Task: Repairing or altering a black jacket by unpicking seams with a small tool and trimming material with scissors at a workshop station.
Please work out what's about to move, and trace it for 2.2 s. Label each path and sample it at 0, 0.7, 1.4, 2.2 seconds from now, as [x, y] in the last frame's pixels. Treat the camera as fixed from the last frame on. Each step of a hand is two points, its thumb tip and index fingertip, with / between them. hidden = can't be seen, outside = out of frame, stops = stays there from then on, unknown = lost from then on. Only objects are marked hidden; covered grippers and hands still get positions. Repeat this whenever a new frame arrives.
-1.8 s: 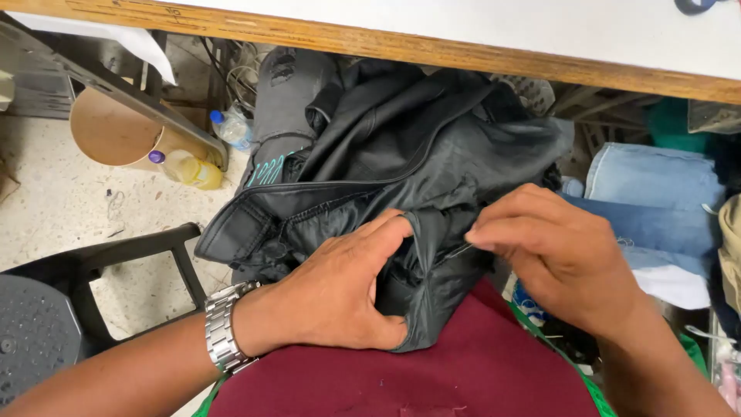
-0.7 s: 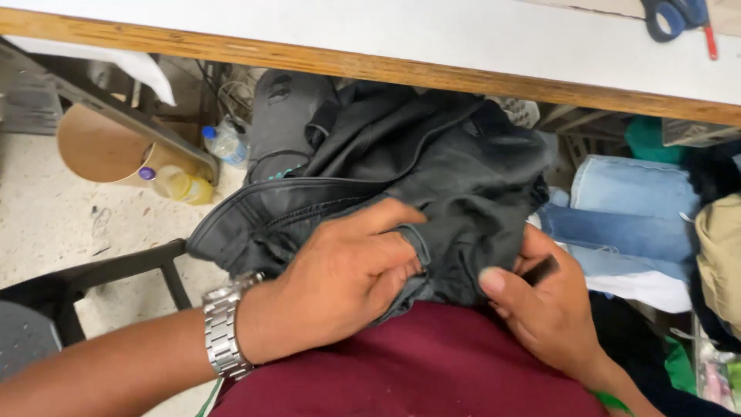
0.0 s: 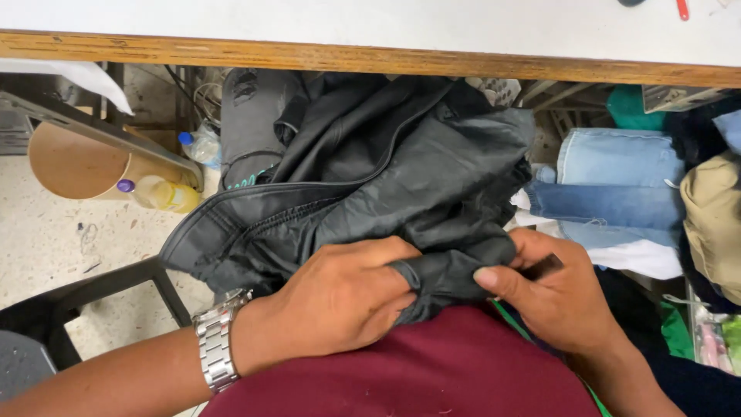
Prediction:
thin metal blade tool: [540, 268] [456, 288] [424, 287] [447, 275]
left hand: [410, 295]/[417, 283] [410, 303]/[389, 303] [405, 304]/[379, 297] [407, 311]/[421, 280]
right hand: [479, 269]/[496, 283] [469, 303]/[440, 247] [467, 282]/[436, 275] [494, 270]/[463, 266]

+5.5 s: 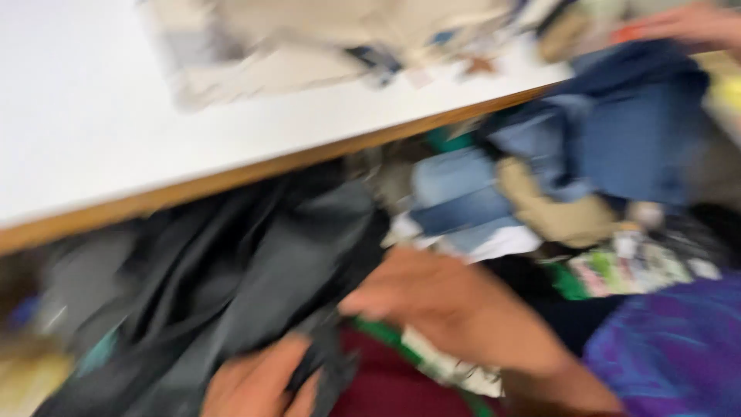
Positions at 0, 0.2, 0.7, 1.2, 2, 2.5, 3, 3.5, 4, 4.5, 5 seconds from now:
black leather jacket: [237, 290] [247, 306] [238, 308] [240, 305] [234, 292] [234, 302] [222, 305] [203, 315] [185, 317] [182, 319] [189, 296]
thin metal blade tool: hidden [353, 315] [327, 331] [300, 361] [352, 274] [339, 290] [347, 330] [294, 259] [321, 241] [341, 230] [303, 231]
left hand: [322, 376]/[315, 358] [325, 372]/[316, 353] [316, 392]/[297, 368] [306, 412]/[283, 380] [280, 391]/[303, 350] [183, 338]/[173, 346] [247, 350]/[247, 381] [257, 347]/[240, 391] [271, 336]/[269, 367] [272, 340]/[275, 369] [255, 371]/[253, 368]
right hand: [387, 318]/[351, 306] [378, 315]/[351, 299] [365, 331]/[335, 322] [342, 342]/[309, 345] [306, 335]/[300, 295] [279, 331]/[267, 287] [299, 338]/[289, 311] [247, 307]/[258, 305] [271, 285]/[279, 262] [280, 262]/[295, 249] [240, 284]/[259, 263]

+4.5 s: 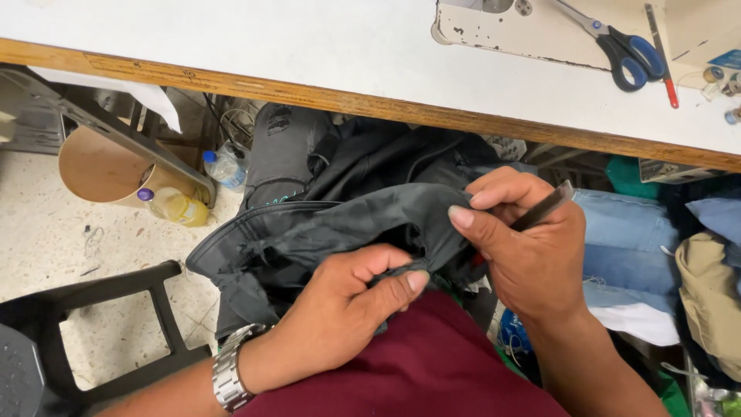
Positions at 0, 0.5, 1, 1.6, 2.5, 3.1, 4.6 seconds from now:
black leather jacket: [359, 220] [378, 204] [381, 204] [381, 206] [375, 206] [365, 199] [376, 205]
thin metal blade tool: [535, 213] [491, 197] [479, 201] [401, 272] [459, 266] [473, 214] [459, 210]
left hand: [422, 277]/[410, 302] [414, 294]/[407, 290] [396, 278]/[398, 274] [394, 285]/[400, 282] [385, 295]/[382, 294] [379, 272]/[381, 277] [409, 309]/[387, 310]
right hand: [456, 215]/[477, 209] [411, 216]/[436, 206] [447, 229]/[456, 178] [417, 285]/[415, 262] [466, 285]/[466, 262] [400, 211]/[440, 213] [403, 232]/[428, 219]

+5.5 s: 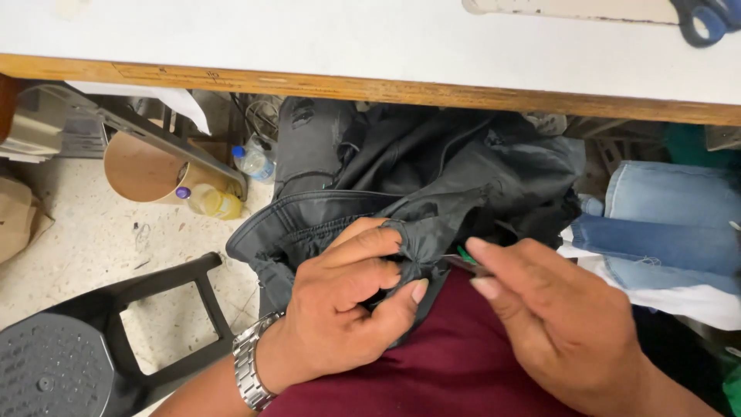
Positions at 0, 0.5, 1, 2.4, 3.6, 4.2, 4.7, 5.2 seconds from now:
black leather jacket: [405, 203] [396, 201] [377, 195] [387, 205] [433, 204] [401, 224] [401, 239] [386, 307]
thin metal blade tool: [465, 265] [431, 267] [452, 252] [423, 262] outside [487, 84] [369, 134] [385, 210]
left hand: [422, 283]/[394, 292] [426, 282]/[400, 296] [411, 277]/[387, 297] [419, 285]/[399, 294] [363, 205]/[387, 127] [284, 184]/[261, 203] [309, 178]/[327, 176] [239, 245]/[332, 199]
right hand: [484, 284]/[478, 242] [461, 280]/[452, 256] [477, 276]/[470, 245] [455, 278]/[444, 255] [613, 20]/[651, 15] unknown

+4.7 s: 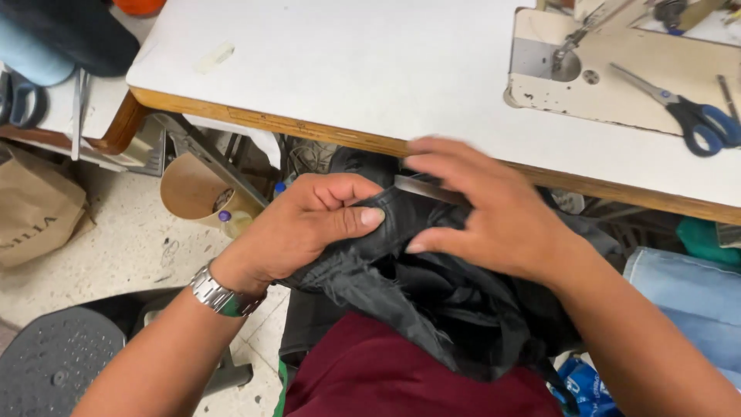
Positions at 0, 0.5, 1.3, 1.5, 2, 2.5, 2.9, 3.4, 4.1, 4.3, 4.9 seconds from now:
black leather jacket: [446, 278] [454, 315] [455, 303] [402, 292] [400, 258] [399, 286] [398, 214] [248, 146] [376, 229] [387, 229] [411, 224]
thin metal blade tool: [428, 189] [436, 250] [451, 375] [455, 412] [334, 391] hidden hidden hidden [494, 212] [456, 289] [446, 249]
left hand: [379, 215]/[391, 217] [355, 250]/[422, 229] [339, 237]/[352, 214] [306, 174]/[309, 188] [265, 176]/[333, 172] [338, 267]/[366, 215] [340, 245]/[337, 220] [63, 43]/outside [411, 274]/[399, 268] [433, 284]/[404, 277] [414, 257]/[420, 239]
right hand: [410, 249]/[404, 161] [499, 231]/[523, 184] [543, 198]/[573, 166] [454, 359]/[436, 345] [348, 384]/[311, 375] [370, 248]/[337, 167] [353, 107]/[391, 82] unknown

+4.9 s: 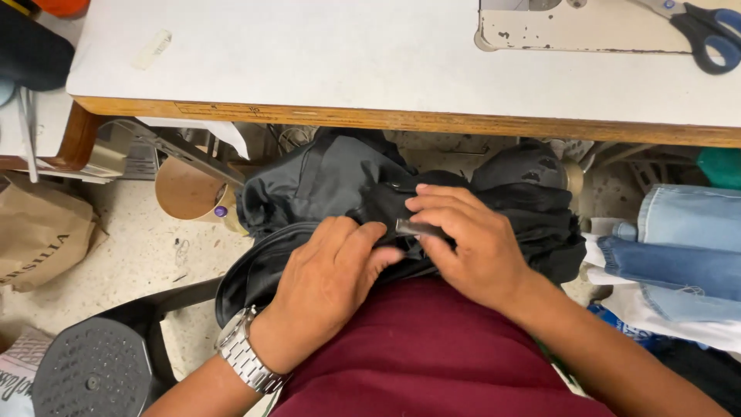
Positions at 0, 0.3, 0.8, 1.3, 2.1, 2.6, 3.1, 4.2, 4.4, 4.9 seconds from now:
black leather jacket: [376, 208] [368, 214] [343, 207] [345, 215] [341, 211] [340, 211] [337, 213] [334, 210] [344, 202] [341, 209]
thin metal blade tool: [419, 229] [429, 203] [460, 199] [407, 225] [397, 236] [399, 247] [398, 249] [414, 247] [420, 229] [420, 230]
left hand: [382, 244]/[386, 225] [378, 245]/[371, 222] [373, 236]/[372, 223] [372, 241]/[374, 230] [371, 246]/[373, 236] [370, 254]/[371, 242] [371, 260]/[375, 248] [356, 245]/[358, 229] [333, 240]/[348, 224] [331, 250]/[359, 227]
right hand: [417, 226]/[409, 222] [414, 218]/[412, 204] [442, 235]/[448, 187] [413, 243]/[416, 224] [404, 247]/[404, 238] [399, 258]/[403, 251] [404, 256]/[405, 251] [405, 219]/[389, 214] [390, 221]/[374, 221] [391, 219]/[379, 215]

